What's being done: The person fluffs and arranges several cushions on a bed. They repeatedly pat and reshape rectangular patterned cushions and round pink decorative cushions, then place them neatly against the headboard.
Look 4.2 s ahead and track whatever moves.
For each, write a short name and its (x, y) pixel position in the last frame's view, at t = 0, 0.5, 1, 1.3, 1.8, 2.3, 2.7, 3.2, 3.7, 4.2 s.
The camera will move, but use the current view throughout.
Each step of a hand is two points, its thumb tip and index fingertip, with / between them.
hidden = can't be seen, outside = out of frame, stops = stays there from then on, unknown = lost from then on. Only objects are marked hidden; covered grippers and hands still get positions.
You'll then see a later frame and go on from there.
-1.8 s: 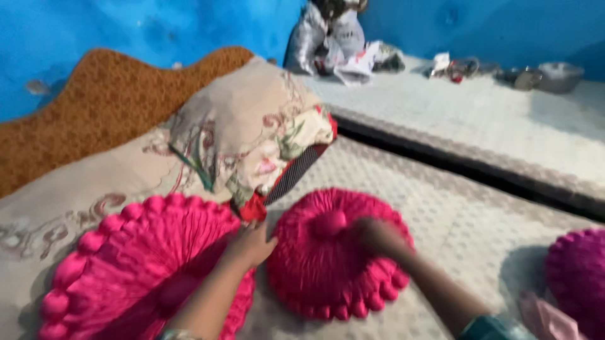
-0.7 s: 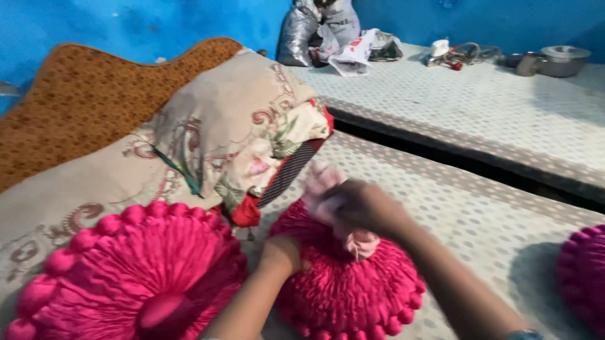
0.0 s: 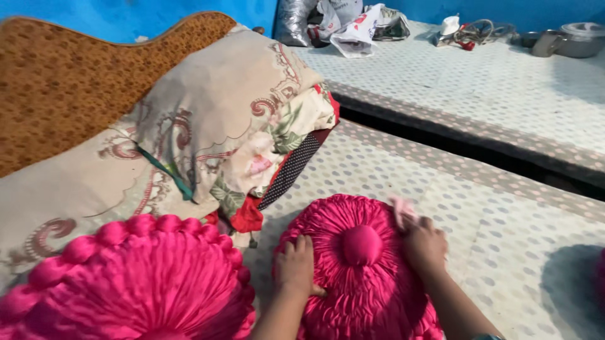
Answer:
round pink pleated cushion: (137, 288) (137, 288) (131, 296) (104, 269) outside outside outside stops
round pink pleated cushion: (357, 269) (337, 266) (321, 251) (321, 251) (321, 251) (321, 251) (321, 251) (368, 268) (368, 266) (350, 292)
light pink cloth: (405, 215) (455, 302) hidden hidden hidden hidden hidden outside outside (435, 254)
left hand: (322, 296)/(305, 235) (280, 278)/(270, 242) (58, 302)/(43, 286) (22, 242)/(7, 229) outside outside (112, 238)/(84, 206) (305, 281)/(279, 261) (300, 272)/(275, 263) (290, 279)/(266, 246)
right hand: (409, 235)/(407, 225) (334, 255)/(328, 242) (245, 239)/(242, 235) (245, 213)/(244, 215) outside outside (257, 241)/(251, 212) (427, 257)/(436, 250) (434, 310)/(429, 297) (429, 217)/(427, 191)

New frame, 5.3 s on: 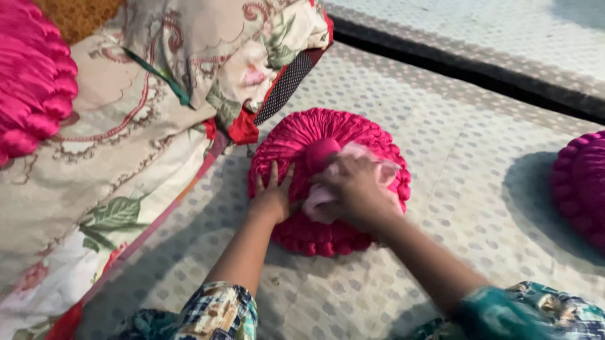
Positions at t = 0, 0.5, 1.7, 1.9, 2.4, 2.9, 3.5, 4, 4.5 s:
round pink pleated cushion: (327, 179) (324, 180) (325, 183) (321, 193) (334, 201) (323, 199) (328, 205) (325, 203) (324, 204)
light pink cloth: (352, 181) (404, 215) (389, 158) (405, 253) (330, 164) (361, 172) (366, 139) (367, 139) (395, 256)
left hand: (304, 205)/(288, 166) (315, 204)/(294, 163) (300, 202)/(291, 162) (282, 186)/(287, 156) (306, 179)/(299, 161) (309, 179)/(302, 157) (342, 195)/(319, 147) (333, 189)/(319, 153) (298, 186)/(327, 165)
right hand: (322, 216)/(316, 183) (398, 222)/(386, 200) (382, 162)/(396, 153) (366, 202)/(380, 198) (322, 148)/(321, 132) (367, 173)/(382, 154) (373, 115)/(373, 106) (370, 158)/(370, 147) (377, 197)/(369, 190)

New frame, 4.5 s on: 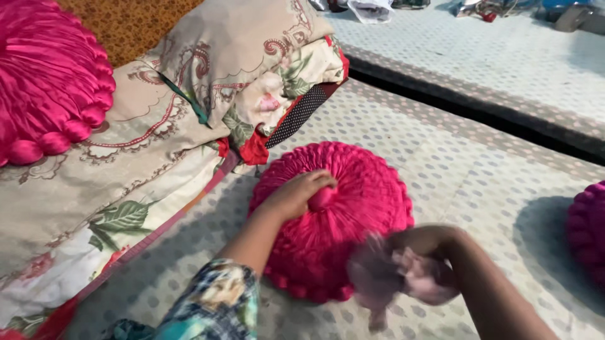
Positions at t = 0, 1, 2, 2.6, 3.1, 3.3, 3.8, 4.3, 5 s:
round pink pleated cushion: (331, 219) (345, 236) (341, 127) (356, 175) (356, 175) (356, 175) (359, 174) (358, 165) (362, 173)
light pink cloth: (397, 274) (398, 178) (354, 41) (326, 131) (320, 229) (358, 236) (334, 148) (356, 133) (418, 211)
left hand: (308, 200)/(336, 182) (307, 185)/(301, 167) (260, 142)/(270, 144) (297, 201)/(287, 179) (287, 217)/(279, 198) (297, 218)/(283, 196) (339, 185)/(327, 156) (341, 176)/(325, 154) (347, 190)/(327, 164)
right hand: (383, 216)/(376, 209) (394, 189)/(407, 187) (349, 111)/(360, 83) (336, 154)/(337, 128) (343, 250)/(320, 239) (388, 253)/(364, 245) (342, 183)/(332, 157) (371, 147)/(368, 136) (401, 223)/(415, 205)

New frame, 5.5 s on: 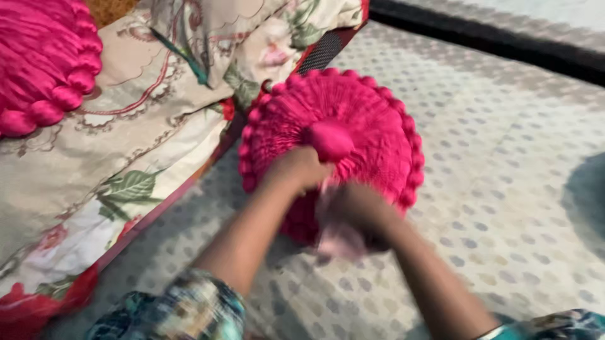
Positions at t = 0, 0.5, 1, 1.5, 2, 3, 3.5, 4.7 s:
round pink pleated cushion: (331, 156) (329, 149) (315, 141) (312, 163) (287, 190) (296, 162) (298, 158) (274, 142)
light pink cloth: (338, 231) (270, 122) (389, 107) (390, 195) (339, 133) (286, 155) (404, 213) (292, 70)
left hand: (332, 170)/(312, 172) (308, 154)/(298, 131) (320, 152)/(290, 121) (315, 164)/(291, 137) (273, 163)/(280, 167) (232, 146)/(237, 147) (239, 141)/(236, 141) (262, 136)/(253, 123)
right hand: (332, 206)/(338, 205) (286, 117)/(283, 111) (407, 136)/(405, 123) (386, 201)/(389, 200) (331, 138)/(337, 129) (258, 176)/(244, 157) (380, 224)/(377, 220) (306, 78)/(299, 68)

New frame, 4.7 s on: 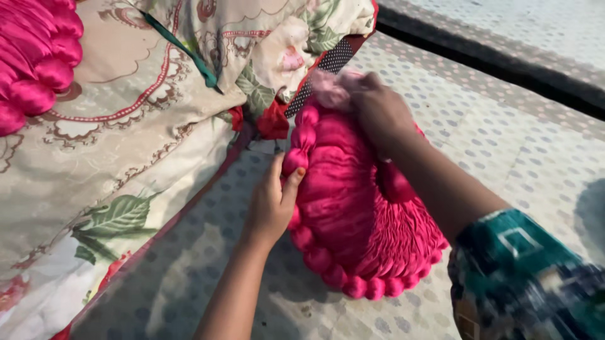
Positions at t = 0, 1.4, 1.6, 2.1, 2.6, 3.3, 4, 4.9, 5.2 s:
round pink pleated cushion: (359, 200) (418, 200) (460, 236) (447, 227) (428, 228) (420, 197) (401, 208) (418, 204) (539, 293)
light pink cloth: (336, 90) (416, 314) (525, 246) (571, 93) (521, 96) (519, 78) (511, 169) (574, 106) (561, 128)
left hand: (302, 172)/(287, 152) (373, 137)/(340, 119) (483, 151)/(451, 112) (507, 171)/(474, 136) (464, 158)/(432, 140) (441, 126)/(414, 109) (341, 146)/(349, 149) (394, 101)/(351, 105) (567, 189)/(511, 102)
right hand: (354, 101)/(343, 87) (427, 258)/(417, 226) (564, 204)/(560, 149) (574, 125)/(564, 104) (514, 144)/(501, 116) (517, 102)/(509, 76) (545, 140)/(525, 131) (533, 142)/(567, 95) (503, 199)/(533, 103)

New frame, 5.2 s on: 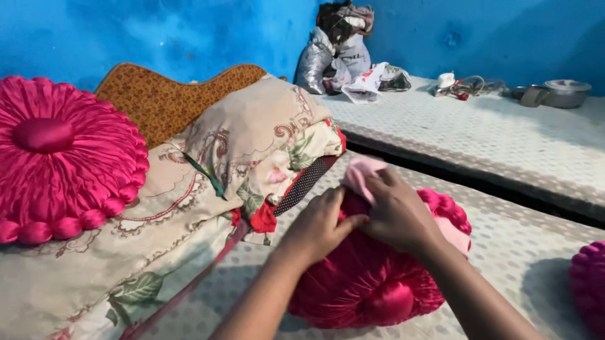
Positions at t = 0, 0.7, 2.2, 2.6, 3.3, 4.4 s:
round pink pleated cushion: (373, 264) (388, 239) (335, 246) (337, 244) (330, 253) (331, 258)
light pink cloth: (369, 179) (434, 306) (422, 269) (329, 229) (326, 222) (383, 226)
left hand: (372, 207)/(351, 170) (372, 214)/(359, 191) (341, 290)/(335, 237) (301, 254)/(304, 220) (266, 209)/(270, 213) (298, 232)/(284, 221)
right hand: (353, 216)/(355, 169) (433, 274)/(428, 265) (385, 246)/(382, 241) (339, 255)/(334, 235) (307, 237)/(300, 230) (384, 244)/(383, 235)

